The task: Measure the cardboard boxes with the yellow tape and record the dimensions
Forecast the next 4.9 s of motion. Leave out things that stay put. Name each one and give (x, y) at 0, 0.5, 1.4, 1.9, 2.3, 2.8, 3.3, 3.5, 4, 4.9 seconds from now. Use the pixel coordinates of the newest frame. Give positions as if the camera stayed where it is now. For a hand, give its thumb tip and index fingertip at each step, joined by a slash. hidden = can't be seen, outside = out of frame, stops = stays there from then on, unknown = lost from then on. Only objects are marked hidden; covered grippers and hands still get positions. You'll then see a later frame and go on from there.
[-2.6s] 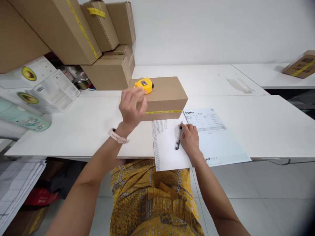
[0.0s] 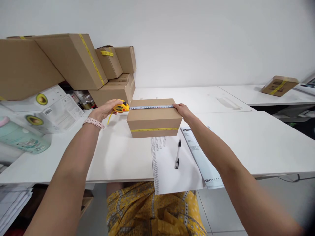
yellow tape measure: (122, 108) (121, 110) (157, 136) (160, 143) (128, 142) (121, 125) (151, 146) (150, 149) (150, 151) (145, 180)
cardboard box with yellow tape stripe: (154, 118) (154, 118) (154, 118) (154, 118) (154, 118) (157, 114) (154, 107) (155, 107) (154, 107) (153, 121)
left hand: (125, 103)/(125, 104) (128, 113)/(128, 107) (161, 122)/(163, 130) (163, 128)/(166, 135) (136, 138)/(128, 133) (123, 119)/(123, 118) (157, 142)/(155, 139) (155, 143)/(153, 140) (155, 146)/(153, 143) (146, 183)/(148, 161)

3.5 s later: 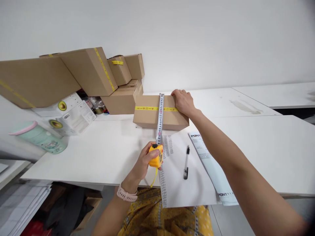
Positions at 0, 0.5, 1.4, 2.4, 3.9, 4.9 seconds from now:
yellow tape measure: (156, 155) (156, 157) (150, 188) (154, 183) (160, 115) (160, 115)
cardboard box with yellow tape stripe: (161, 112) (161, 112) (159, 126) stops
black and clear pen: (187, 163) (187, 163) (187, 163) (187, 163) (186, 163) (186, 154)
left hand: (161, 149)/(159, 147) (161, 153)/(159, 149) (150, 192)/(153, 168) (162, 196)/(146, 164) (165, 175)/(167, 163) (165, 174)/(167, 163)
right hand: (175, 97)/(170, 95) (169, 99)/(162, 94) (169, 121)/(171, 114) (182, 166)/(178, 162) (172, 155)/(171, 155) (168, 154)/(173, 158)

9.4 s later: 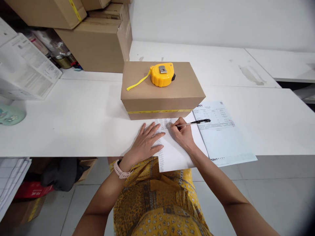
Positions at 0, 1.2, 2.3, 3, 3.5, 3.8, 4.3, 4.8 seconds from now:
yellow tape measure: (162, 74) (162, 74) (162, 74) (162, 74) (162, 74) (162, 74) (165, 73) (186, 131)
black and clear pen: (191, 123) (195, 135) stops
left hand: (163, 145)/(164, 135) (160, 142)/(162, 133) (160, 142)/(161, 133) (160, 142)/(161, 134) (159, 143)/(161, 134) (162, 140)/(163, 135) (171, 84)/(167, 56) (194, 132)/(186, 114)
right hand: (171, 126)/(175, 128) (201, 131)/(194, 120) (199, 130)/(193, 121) (201, 131)/(194, 121) (202, 129)/(196, 122) (201, 128)/(197, 121) (200, 127)/(195, 122) (209, 127)/(201, 124)

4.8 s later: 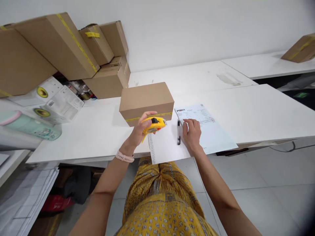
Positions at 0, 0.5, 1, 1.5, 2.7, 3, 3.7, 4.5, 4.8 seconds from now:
yellow tape measure: (155, 124) (149, 126) (104, 101) (111, 101) (137, 135) (150, 126) (125, 133) (138, 127) (152, 134)
cardboard box with yellow tape stripe: (147, 104) (147, 104) (147, 104) (147, 104) (147, 104) (147, 104) (147, 104) (146, 97) (145, 96)
left hand: (152, 121)/(156, 115) (150, 123)/(151, 116) (108, 93)/(112, 96) (114, 93)/(119, 97) (131, 120)/(140, 121) (145, 113)/(156, 120) (126, 125)/(124, 121) (138, 118)/(137, 116) (154, 125)/(153, 126)
right hand: (184, 124)/(181, 123) (159, 116)/(167, 126) (172, 87)/(175, 93) (164, 89)/(166, 97) (151, 72)/(156, 79) unknown

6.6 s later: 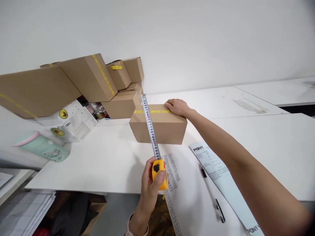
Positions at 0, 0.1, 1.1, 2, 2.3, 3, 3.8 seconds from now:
yellow tape measure: (159, 174) (158, 174) (168, 184) (114, 114) (118, 114) (130, 112) (158, 113)
cardboard box with yellow tape stripe: (159, 123) (159, 122) (159, 122) (159, 122) (160, 114) (163, 123) (163, 123)
black and clear pen: (212, 193) (212, 193) (212, 193) (212, 193) (212, 193) (192, 166) (196, 168)
white sheet with handwritten numbers: (197, 193) (197, 193) (192, 193) (188, 174) stops
left hand: (163, 167)/(160, 160) (162, 170)/(158, 160) (174, 195)/(161, 158) (105, 109)/(117, 109) unknown
right hand: (167, 102)/(166, 104) (170, 96)/(168, 98) (192, 178)/(186, 174) (194, 115)/(186, 117) (182, 110)/(180, 104) (185, 149)/(191, 147) (191, 159)/(191, 157)

